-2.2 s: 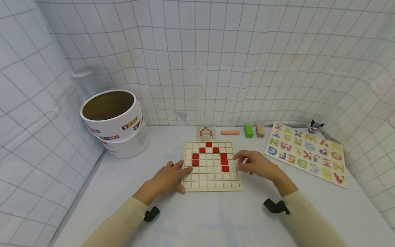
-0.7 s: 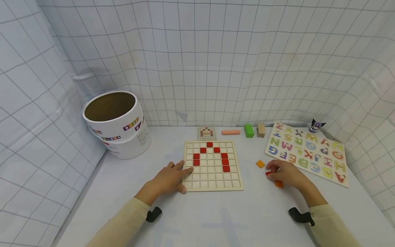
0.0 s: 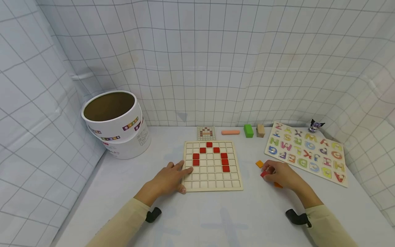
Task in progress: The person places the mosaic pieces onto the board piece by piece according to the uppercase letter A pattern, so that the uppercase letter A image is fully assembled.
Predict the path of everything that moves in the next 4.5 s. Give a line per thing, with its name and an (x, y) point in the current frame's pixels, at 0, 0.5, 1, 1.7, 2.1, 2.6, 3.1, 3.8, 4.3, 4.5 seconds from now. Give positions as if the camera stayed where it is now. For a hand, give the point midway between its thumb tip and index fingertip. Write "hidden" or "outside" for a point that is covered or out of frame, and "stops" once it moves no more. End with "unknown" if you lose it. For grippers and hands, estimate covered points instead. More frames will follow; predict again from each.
red square mosaic tile: (264, 174) (263, 168) (254, 163) (200, 168) (196, 169) stops
right hand: (256, 174) (254, 169) (246, 163) (195, 168) (191, 170) (209, 167) (267, 163) (264, 167) (266, 165) (267, 164)

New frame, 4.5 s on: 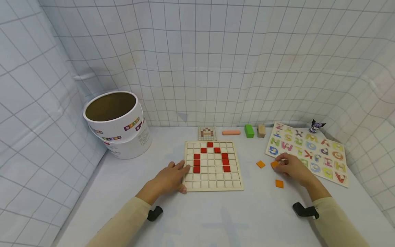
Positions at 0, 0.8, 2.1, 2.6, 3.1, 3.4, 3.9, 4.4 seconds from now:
orange square mosaic tile: (275, 165) (215, 157) (204, 163) stops
orange square mosaic tile: (261, 165) (261, 165) (261, 165) (260, 164) (260, 164) (260, 164) (262, 155) (231, 154)
right hand: (267, 164) (211, 157) (260, 158) (253, 161) (251, 164) (250, 165) (251, 156) (223, 153)

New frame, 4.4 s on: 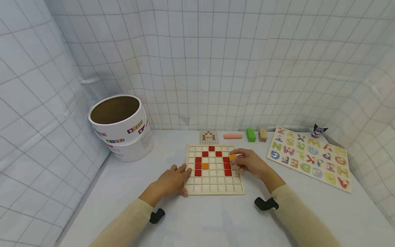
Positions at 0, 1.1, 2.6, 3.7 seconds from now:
orange square mosaic tile: (233, 157) (213, 166) stops
orange square mosaic tile: (281, 188) (281, 188) (281, 188) (241, 157)
right hand: (224, 156) (209, 166) (271, 189) (237, 157)

